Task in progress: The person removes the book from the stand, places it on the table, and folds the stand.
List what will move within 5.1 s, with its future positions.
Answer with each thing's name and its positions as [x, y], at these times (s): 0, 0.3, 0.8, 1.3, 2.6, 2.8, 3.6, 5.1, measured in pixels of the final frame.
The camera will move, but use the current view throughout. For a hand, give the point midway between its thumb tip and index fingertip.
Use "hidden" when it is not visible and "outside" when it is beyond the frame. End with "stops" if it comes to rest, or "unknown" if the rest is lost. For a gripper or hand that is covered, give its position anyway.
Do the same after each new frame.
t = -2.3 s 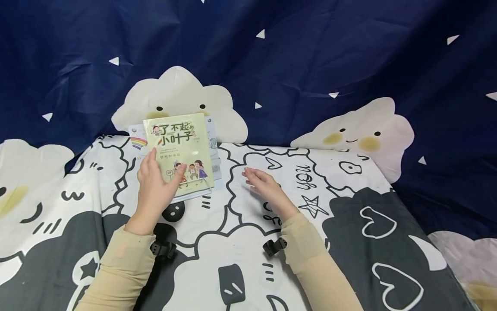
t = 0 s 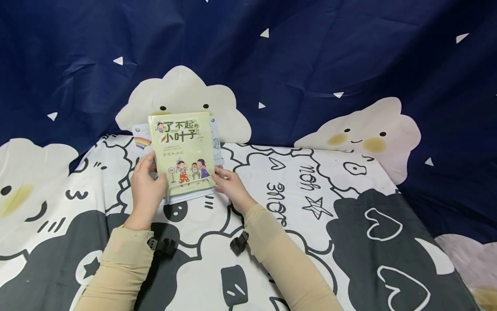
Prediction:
light green children's book: [184, 154] [184, 154] [183, 153] [185, 152] [190, 145] [193, 143] [198, 133] [217, 148]
left hand: [163, 162] [163, 162] [164, 161] [167, 160] [169, 153] [169, 151] [172, 147] [190, 153]
right hand: [218, 171] [219, 170] [219, 169] [218, 165] [221, 157] [222, 154] [232, 145] [256, 155]

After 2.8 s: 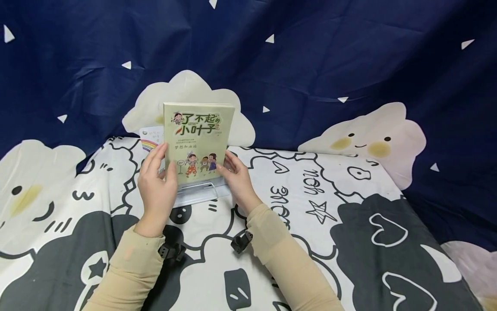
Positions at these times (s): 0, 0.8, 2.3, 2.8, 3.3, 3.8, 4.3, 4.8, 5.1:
light green children's book: [198, 145] [203, 136] [222, 150] [229, 157] [237, 163] [244, 169] [252, 175] [261, 175] [270, 173]
left hand: [175, 153] [177, 149] [195, 156] [205, 160] [212, 164] [219, 170] [227, 173] [237, 173] [248, 172]
right hand: [226, 157] [236, 148] [260, 158] [267, 164] [274, 170] [281, 176] [289, 180] [298, 178] [307, 176]

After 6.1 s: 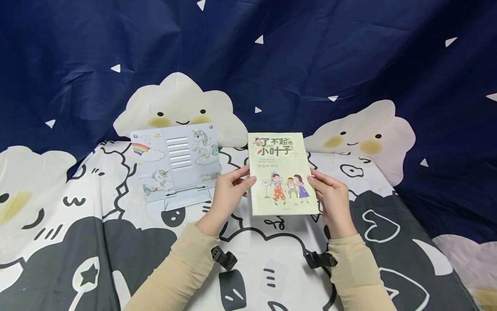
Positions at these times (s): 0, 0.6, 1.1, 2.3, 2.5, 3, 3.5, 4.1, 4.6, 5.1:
light green children's book: [280, 172] [291, 172] [298, 174] [307, 180] [307, 182] [307, 184] [305, 186] [303, 190] stops
left hand: [260, 171] [271, 174] [279, 180] [287, 186] [287, 187] [286, 190] [285, 193] [283, 194] [283, 197] [283, 199]
right hand: [314, 173] [322, 173] [327, 177] [337, 183] [337, 184] [337, 186] [332, 187] [333, 191] [331, 193] [331, 195]

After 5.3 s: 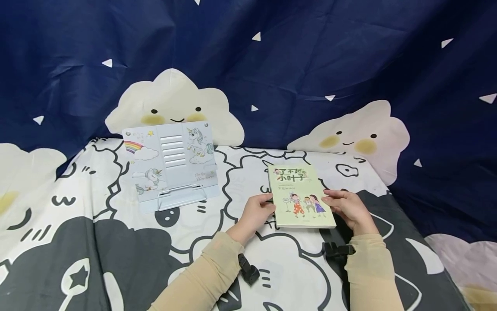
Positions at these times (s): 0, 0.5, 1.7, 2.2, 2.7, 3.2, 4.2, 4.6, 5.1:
left hand: [280, 200] [280, 200] [284, 203] [284, 199] [278, 188] [254, 180] [206, 168] [181, 164] [163, 164]
right hand: [327, 195] [326, 196] [324, 204] [330, 191] [324, 181] [304, 179] [262, 173] [250, 170] [234, 169]

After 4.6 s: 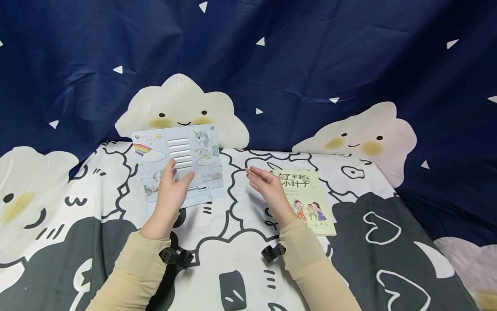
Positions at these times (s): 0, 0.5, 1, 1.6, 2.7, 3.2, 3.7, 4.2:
left hand: [187, 165] [170, 165] [165, 166] [161, 169] [161, 169] [161, 168] [162, 168] [166, 171]
right hand: [255, 171] [239, 171] [232, 174] [227, 175] [228, 183] [227, 187] stops

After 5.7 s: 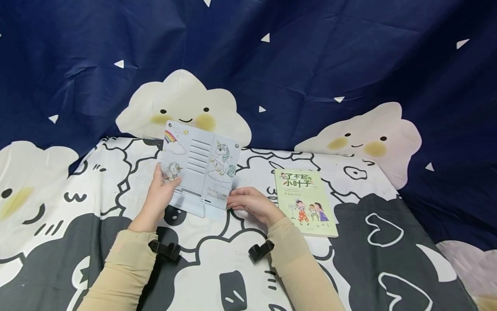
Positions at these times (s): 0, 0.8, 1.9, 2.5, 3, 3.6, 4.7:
pale blue unicorn book stand: [198, 168] [198, 169] [209, 169] [214, 169] stops
left hand: [173, 170] [184, 182] [192, 176] [192, 176] [197, 183] [199, 184] [194, 177]
right hand: [233, 199] [238, 189] [239, 200] [236, 205] [233, 202] [231, 204] [221, 216]

